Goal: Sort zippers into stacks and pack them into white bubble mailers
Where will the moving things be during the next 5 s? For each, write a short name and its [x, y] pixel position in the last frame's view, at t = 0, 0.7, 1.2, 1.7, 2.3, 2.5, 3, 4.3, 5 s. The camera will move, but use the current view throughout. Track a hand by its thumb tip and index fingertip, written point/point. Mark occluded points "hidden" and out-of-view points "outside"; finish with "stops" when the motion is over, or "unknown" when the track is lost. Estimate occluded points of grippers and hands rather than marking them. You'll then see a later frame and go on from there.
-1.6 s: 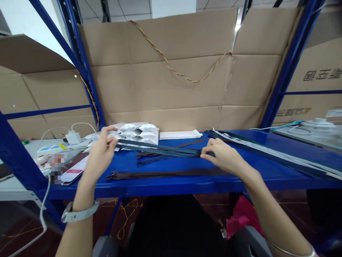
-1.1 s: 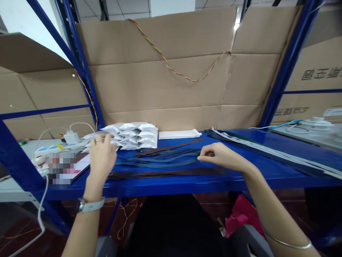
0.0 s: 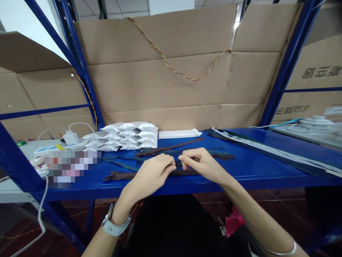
teal zipper: [144, 161] [175, 149] [170, 171] [170, 171] [170, 171] [170, 171] [170, 171] hidden hidden
navy zipper: [171, 156] [171, 156] [171, 156] [176, 153] [176, 151] [155, 145] [163, 164] [169, 167] [170, 168]
left hand: [173, 165]/[171, 171] [109, 156]/[108, 160] [135, 162]/[137, 160] [146, 151]/[148, 153] [145, 149]/[149, 142] [105, 142]/[106, 135] [139, 144]/[138, 148] [123, 158]/[114, 166] [136, 149]/[137, 151]
right hand: [179, 158]/[186, 172] [239, 132]/[243, 143] [220, 147]/[223, 154] [189, 155]/[190, 162] [187, 155]/[190, 160] [207, 146]/[209, 149] [196, 147]/[200, 161] [219, 147]/[227, 157] [214, 145]/[214, 150]

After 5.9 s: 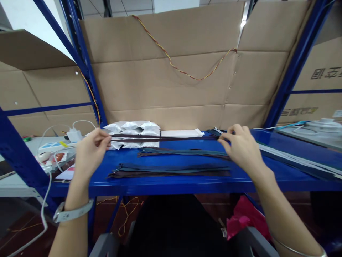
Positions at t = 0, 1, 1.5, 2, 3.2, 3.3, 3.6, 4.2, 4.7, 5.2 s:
brown zipper: [163, 138] [145, 160] [162, 154] [171, 169] hidden hidden hidden hidden hidden hidden
dark brown zipper: [187, 154] [187, 154] [187, 154] [187, 154] [188, 155] [188, 155] [188, 155] [188, 155] [174, 151] [156, 154]
left hand: [114, 139]/[112, 141] [176, 165]/[174, 167] [152, 156]/[151, 159] [119, 160]/[116, 163] [171, 158]/[173, 160] [171, 159]/[174, 160] [174, 157]/[175, 159] [175, 159]/[178, 162] [147, 143]/[148, 144] [106, 141]/[107, 142]
right hand: [217, 139]/[217, 142] [182, 154]/[186, 170] [203, 140]/[211, 156] unknown

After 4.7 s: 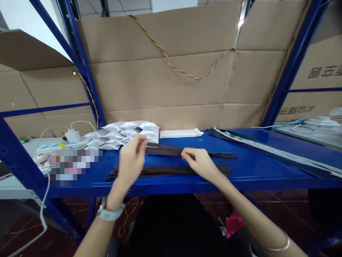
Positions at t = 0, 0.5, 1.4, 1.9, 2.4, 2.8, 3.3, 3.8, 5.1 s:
dark brown zipper: [174, 151] [155, 154] [144, 162] [174, 163] [173, 168] [173, 168] hidden hidden hidden
teal zipper: [187, 151] [187, 151] [187, 151] [187, 151] [185, 149] [183, 147] [198, 151] [170, 148] [143, 158]
left hand: [146, 143]/[147, 144] [105, 141]/[106, 142] [172, 164]/[169, 168] [122, 161]/[112, 168] [142, 158]/[147, 156] [152, 150]/[156, 151] [170, 157]/[175, 160] [137, 140]/[139, 142] [175, 166]/[172, 171]
right hand: [184, 154]/[186, 162] [202, 152]/[202, 159] [183, 153]/[193, 172] [228, 147]/[238, 162] [218, 145]/[221, 153] [194, 152]/[195, 159] [174, 162]/[175, 168] [195, 153]/[195, 156] [178, 161]/[186, 174]

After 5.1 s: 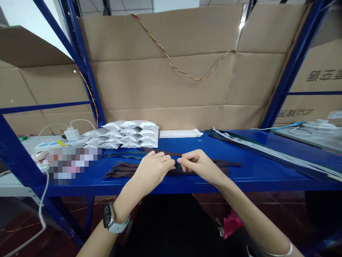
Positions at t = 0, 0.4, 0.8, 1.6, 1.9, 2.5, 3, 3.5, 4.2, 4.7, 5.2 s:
teal zipper: [142, 157] [173, 148] [172, 167] stops
dark brown zipper: [179, 155] [179, 155] [179, 155] [187, 156] [188, 156] [190, 152] [196, 158] [157, 149] [149, 156] [147, 161] [178, 147]
left hand: [174, 166]/[170, 171] [126, 150]/[124, 153] [118, 155]/[113, 162] [143, 149]/[146, 150] [142, 151]/[145, 151] [162, 151]/[161, 150] [171, 157]/[170, 164] [101, 139]/[101, 141] [176, 160]/[174, 164] [173, 162]/[172, 166] [115, 155]/[113, 158]
right hand: [177, 161]/[185, 174] [217, 139]/[224, 151] [226, 151]/[223, 155] [214, 151]/[212, 154] [213, 153]/[211, 155] [187, 161]/[188, 165] [171, 164]/[172, 171] [213, 153]/[215, 157] [189, 146]/[190, 163] [189, 147]/[193, 161] [237, 134]/[242, 146]

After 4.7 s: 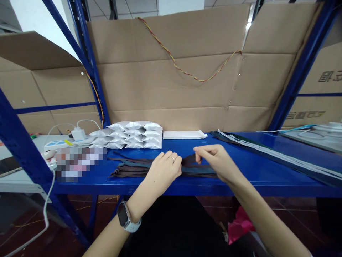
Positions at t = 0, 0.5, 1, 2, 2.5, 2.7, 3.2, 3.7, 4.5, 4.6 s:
dark brown zipper: [152, 161] [183, 148] [171, 167] hidden hidden hidden hidden hidden hidden hidden
bundle of dark zippers: [179, 172] [179, 172] [170, 170] [180, 149] [187, 136] [188, 136] [211, 152] [221, 153] [259, 150] [258, 152]
left hand: [178, 162]/[177, 166] [121, 154]/[119, 158] [149, 169]/[152, 155] [163, 170]/[161, 176] [172, 156]/[174, 155] [168, 156]/[169, 152] [198, 163]/[194, 154] [197, 142]/[199, 143] [199, 132]/[196, 130] [199, 131]/[196, 130]
right hand: [195, 148]/[199, 163] [244, 136]/[250, 148] [189, 168]/[183, 152] [186, 155]/[189, 165] [189, 145]/[187, 151] [187, 146]/[187, 150] [195, 146]/[194, 147] [204, 164]/[204, 162] [244, 150]/[240, 155] [243, 150]/[239, 155]

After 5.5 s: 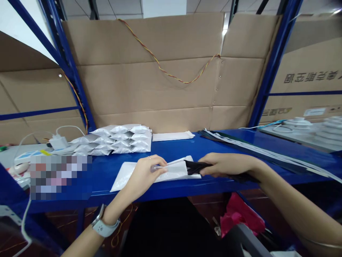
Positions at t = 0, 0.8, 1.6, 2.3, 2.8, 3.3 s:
bundle of dark zippers: [214, 168] [182, 171] [180, 170] hidden hidden hidden
white bubble mailer: [156, 173] [141, 178] [144, 176] [147, 164] [174, 202] [172, 211]
left hand: [167, 168]/[167, 171] [157, 179]/[160, 167] [158, 169]/[162, 167] [152, 158]/[154, 151] [164, 161]/[165, 154] [155, 165]/[156, 156]
right hand: [204, 174]/[207, 177] [188, 180]/[181, 166] [179, 175]/[174, 171] [172, 163]/[170, 145] [175, 168]/[169, 151] [174, 164]/[175, 160]

